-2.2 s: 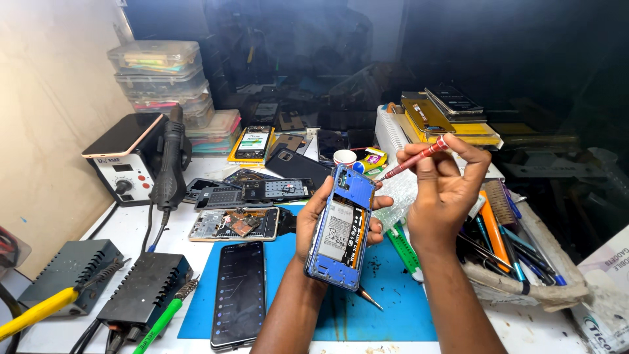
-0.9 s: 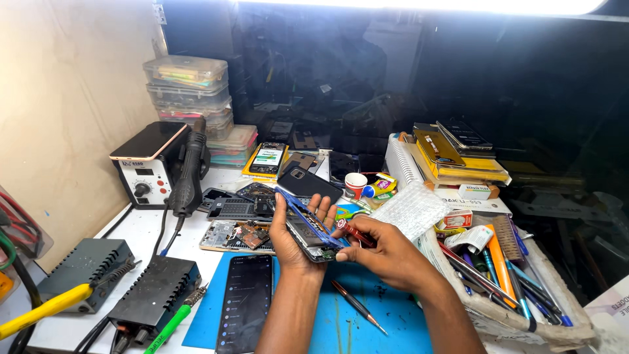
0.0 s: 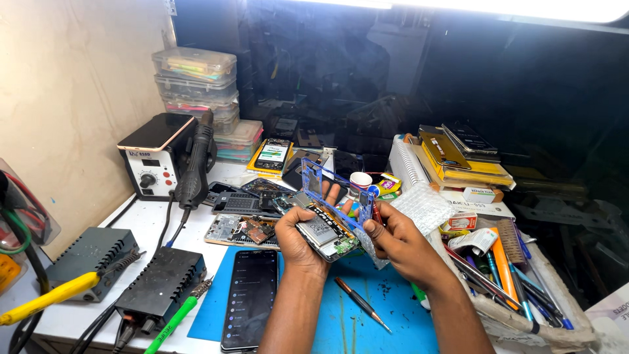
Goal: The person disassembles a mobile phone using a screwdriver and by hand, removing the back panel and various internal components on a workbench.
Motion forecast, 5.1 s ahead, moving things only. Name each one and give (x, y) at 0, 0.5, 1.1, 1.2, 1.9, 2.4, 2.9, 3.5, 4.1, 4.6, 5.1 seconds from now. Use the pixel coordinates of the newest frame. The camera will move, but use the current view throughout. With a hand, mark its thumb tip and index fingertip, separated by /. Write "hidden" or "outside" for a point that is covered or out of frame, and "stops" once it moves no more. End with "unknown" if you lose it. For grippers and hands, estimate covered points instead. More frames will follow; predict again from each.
blue phone back frame: (339, 206) (334, 201) (337, 196) (341, 196) (355, 192) (364, 183) (356, 185) (359, 185) (370, 174) (321, 187) (273, 192)
red precision screwdriver: (376, 214) (375, 219) (369, 213) (364, 212) (372, 206) (382, 202) (377, 206) (380, 206) (388, 196) (339, 193) (360, 192)
left hand: (308, 213)/(325, 183) (303, 214)/(317, 184) (303, 213)/(311, 181) (305, 211)/(319, 182) (311, 213)/(325, 182) (313, 214)/(330, 181) (311, 215)/(323, 182) (311, 214)/(323, 181) (300, 196)/(319, 178) (276, 193)/(308, 169) (317, 189)/(322, 169)
right hand: (365, 221)/(354, 213) (361, 225)/(354, 211) (355, 229)/(352, 219) (353, 228)/(354, 225) (354, 225)/(362, 225) (365, 218)/(374, 220) (367, 216)/(367, 219) (372, 211)/(362, 225) (379, 205)/(369, 213) (338, 211)/(342, 198) (331, 206)/(329, 210)

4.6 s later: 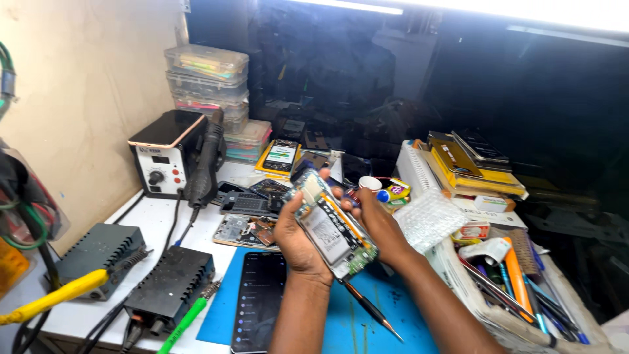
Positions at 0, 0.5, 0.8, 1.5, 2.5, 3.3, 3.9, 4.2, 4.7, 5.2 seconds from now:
opened smartphone body with exposed battery: (331, 225) (341, 225) (348, 227) (355, 234) (337, 232) (346, 227) (349, 228) stops
blue phone back frame: (339, 189) (288, 191) (294, 192) (301, 196) stops
red precision screwdriver: (354, 196) (375, 196) (390, 196) (429, 196) (383, 215) (406, 206) (406, 205) (404, 204) (398, 206) (401, 209)
left hand: (296, 194)/(327, 170) (338, 191)/(341, 171) (351, 199)/(347, 172) (364, 209)/(361, 176) (285, 192)/(327, 190) (354, 199)/(346, 180) (361, 203)/(352, 181) (358, 204)/(348, 183) (352, 199)/(353, 184) (318, 182)/(355, 187)
right hand: (353, 213)/(356, 200) (344, 208)/(341, 212) (343, 205)/(346, 201) (395, 189)/(392, 198) (358, 228)/(358, 226) (375, 217)/(374, 224) (377, 214)/(378, 225) (375, 215)/(374, 224) (372, 213)/(385, 229) (373, 216)/(368, 229)

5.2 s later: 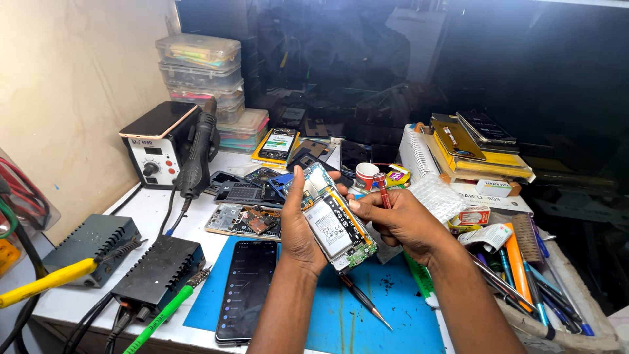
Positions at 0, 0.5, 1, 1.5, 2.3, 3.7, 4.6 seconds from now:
opened smartphone body with exposed battery: (332, 218) (331, 218) (331, 219) (331, 216) (326, 215) (319, 217) (319, 217)
red precision screwdriver: (385, 196) (385, 196) (384, 196) (385, 194) (386, 191) (372, 189) (384, 184)
left hand: (295, 170)/(336, 175) (281, 173)/(333, 176) (290, 181)/(331, 171) (287, 177)/(328, 165) (271, 176)/(322, 168) (253, 189)/(310, 173) (254, 187)/(312, 169)
right hand: (355, 203)/(352, 217) (354, 204)/(355, 220) (354, 203)/(357, 219) (355, 200)/(354, 216) (362, 191)/(362, 212) (345, 201)/(364, 207) (357, 193)/(379, 206)

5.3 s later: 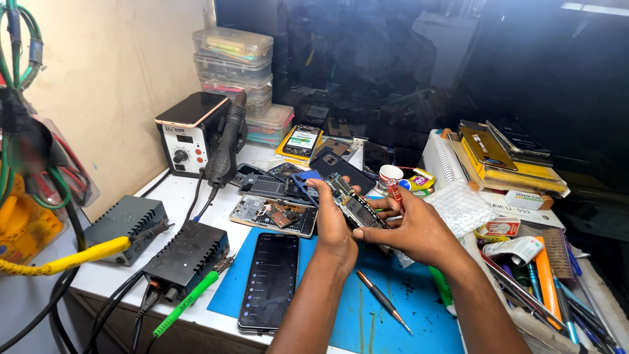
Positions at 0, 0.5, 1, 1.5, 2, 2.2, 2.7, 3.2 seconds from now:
opened smartphone body with exposed battery: (356, 209) (390, 193) (390, 194) (349, 183) (310, 183) (311, 187) (295, 179) (295, 179)
blue phone back frame: (309, 184) (309, 184) (336, 190) (302, 168) (287, 177) (288, 183) (289, 199) (318, 232)
red precision screwdriver: (397, 198) (434, 182) (434, 189) (376, 167) (363, 167) (358, 167) (346, 167) (399, 272)
left hand: (309, 181)/(348, 179) (338, 159)/(342, 164) (338, 215)/(329, 202) (279, 198)/(295, 188) (262, 228)/(285, 212) (265, 233)/(286, 218) (274, 244)/(293, 231) (312, 271)/(324, 256)
right hand: (359, 237)/(380, 198) (382, 212)/(417, 195) (385, 219)/(424, 189) (350, 208)/(379, 179) (323, 203)/(330, 177) (322, 204)/(328, 180) (332, 195)/(340, 171) (379, 289)/(398, 276)

